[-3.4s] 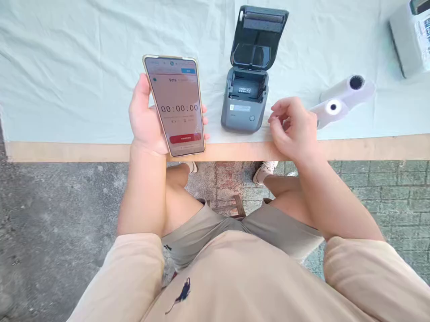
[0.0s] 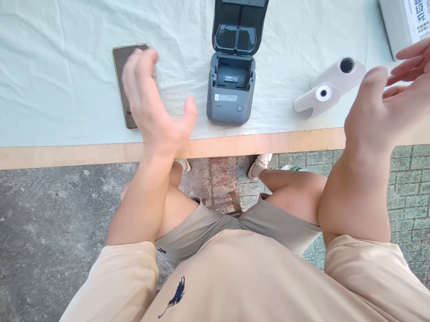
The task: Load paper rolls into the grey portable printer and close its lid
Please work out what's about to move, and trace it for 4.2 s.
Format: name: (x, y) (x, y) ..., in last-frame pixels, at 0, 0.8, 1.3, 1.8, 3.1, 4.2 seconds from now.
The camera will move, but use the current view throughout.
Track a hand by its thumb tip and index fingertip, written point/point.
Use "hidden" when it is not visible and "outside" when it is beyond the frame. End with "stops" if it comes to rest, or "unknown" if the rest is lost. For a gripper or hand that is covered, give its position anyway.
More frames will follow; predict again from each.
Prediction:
grey portable printer: (232, 76) (232, 76) (232, 76) (228, 73) (219, 87) (233, 85)
white paper roll with small core: (314, 98) (325, 90) (272, 76) (274, 79) (279, 71) (238, 93)
left hand: (193, 113)/(165, 55) (219, 101)/(199, 74) unknown
right hand: (358, 79)/(389, 68) (312, 105)/(319, 77) (263, 73)/(259, 65) (265, 79)/(260, 65) (273, 68)/(276, 54) (240, 94)/(228, 102)

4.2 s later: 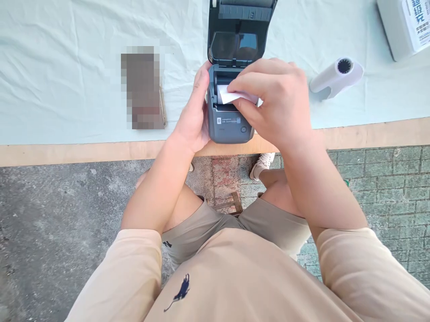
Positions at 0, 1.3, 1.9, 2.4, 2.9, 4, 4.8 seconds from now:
grey portable printer: (232, 86) (239, 95) (232, 104) (233, 99) (232, 96) (228, 87) (238, 85)
white paper roll with small core: (235, 93) (241, 119) (235, 136) (237, 127) (237, 126) (228, 107) (239, 101)
left hand: (207, 64)/(225, 62) (239, 135)/(223, 63) (226, 101)/(229, 85) (207, 89)/(225, 94) (208, 78)/(227, 84) (190, 62)/(226, 66) (218, 85)/(237, 87)
right hand: (239, 94)/(227, 102) (324, 42)/(288, 20) (244, 114)/(241, 65) (248, 103)/(244, 59) (246, 98)/(243, 56) (246, 66)/(267, 76) (252, 99)/(237, 90)

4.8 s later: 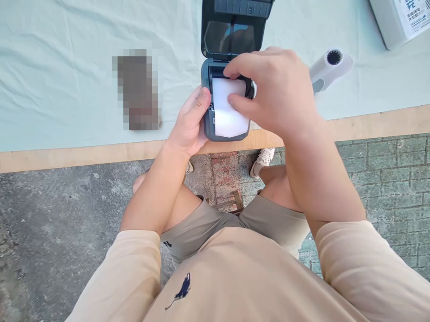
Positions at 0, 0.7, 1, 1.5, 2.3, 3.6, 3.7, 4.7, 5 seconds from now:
grey portable printer: (227, 82) (235, 84) (232, 83) (223, 80) (215, 77) (226, 77) (226, 78) (219, 82) (212, 77)
white paper roll with small core: (229, 98) (229, 87) (230, 89) (298, 20) (283, 57) stops
white paper roll with wide black core: (329, 69) (329, 69) (329, 69) (329, 69) (329, 69) (365, 30) (353, 24) (222, 92) (213, 90)
left hand: (208, 83)/(226, 84) (212, 87)/(226, 92) (217, 85)/(228, 91) (202, 76)/(224, 83) (191, 76)/(214, 68) (208, 72)/(226, 76) (211, 73)/(226, 77) (204, 81)/(215, 85) (198, 76)/(214, 81)
right hand: (243, 96)/(227, 88) (246, 97)/(229, 74) (242, 101)/(224, 85) (298, 47)/(274, 18) (279, 73)/(279, 41) (358, 47)/(361, 25) (332, 50)/(348, 7) (230, 90)/(221, 93) (217, 95)/(212, 106)

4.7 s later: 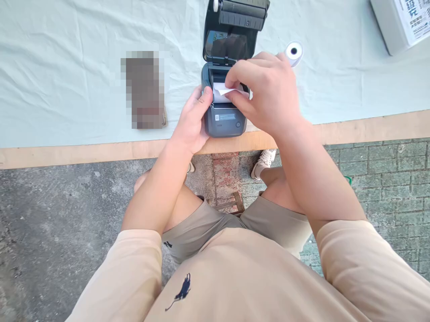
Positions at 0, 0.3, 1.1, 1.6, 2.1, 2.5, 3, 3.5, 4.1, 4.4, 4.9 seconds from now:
grey portable printer: (226, 82) (219, 78) (227, 85) (225, 96) (226, 97) (226, 93) (230, 84) (233, 87) (231, 87) (223, 82) (227, 81)
white paper roll with wide black core: (228, 92) (220, 91) (229, 104) (228, 121) (228, 123) (226, 119) (233, 98) (237, 102) (249, 78) (368, 34) (357, 51)
left hand: (211, 81)/(221, 85) (205, 77)/(220, 82) (222, 116)/(218, 89) (223, 118)/(217, 88) (206, 88)/(216, 90) (204, 85)/(213, 89) (220, 98)/(222, 87) (225, 101)/(229, 84) (216, 96)/(226, 87) (202, 87)/(220, 85) (208, 85)/(222, 84)
right hand: (236, 91)/(227, 93) (223, 95)/(217, 106) unknown

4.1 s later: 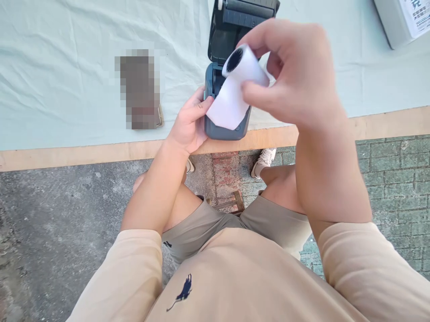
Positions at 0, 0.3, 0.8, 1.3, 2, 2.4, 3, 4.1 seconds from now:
grey portable printer: (227, 86) (219, 81) (223, 80) (223, 79) (222, 83) (221, 82) (221, 80) (219, 73)
white paper roll with small core: (284, 54) (284, 54) (284, 54) (284, 54) (279, 60) (280, 45) (267, 78) (231, 112)
white paper roll with wide black core: (242, 76) (365, 26) (357, 46) (331, 60) stops
left hand: (211, 95)/(222, 85) (198, 86)/(216, 83) (204, 84)/(218, 83) (206, 86)/(220, 82) (203, 92)/(218, 87) (202, 91)/(216, 87) (205, 87)/(220, 82) (232, 146)/(228, 72)
right hand: (254, 90)/(235, 65) (363, 18)/(318, 5) (339, 63)/(364, 31) (332, 76)/(361, 19) (284, 58)/(289, 42) (291, 64)/(302, 41) (266, 88)/(269, 56) (232, 118)/(226, 101)

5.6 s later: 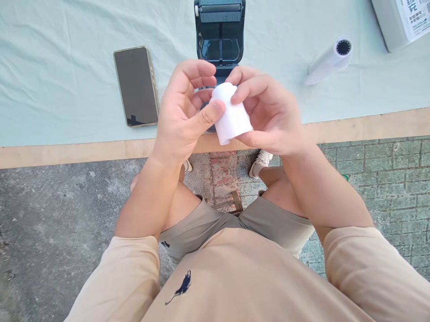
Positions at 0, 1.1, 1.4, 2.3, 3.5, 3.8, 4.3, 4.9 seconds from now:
grey portable printer: (220, 70) (220, 70) (220, 70) (211, 84) (221, 86) (220, 86) (217, 85) (222, 87)
white paper roll with small core: (230, 112) (238, 92) (258, 62) (282, 47) (228, 78) (226, 86) (216, 94) (225, 106)
left hand: (225, 114)/(222, 76) (200, 110)/(197, 77) (193, 75)/(194, 100) (193, 75)/(213, 82) (204, 84)/(209, 93) (203, 80)/(206, 94) (201, 83)/(210, 92) (225, 116)/(215, 89)
right hand: (231, 141)/(232, 108) (234, 102)/(244, 86) (262, 71)/(255, 62) (283, 56)/(267, 44) (230, 88)/(221, 73) (232, 90)/(220, 82) (223, 91)/(225, 114) (251, 80)/(248, 78)

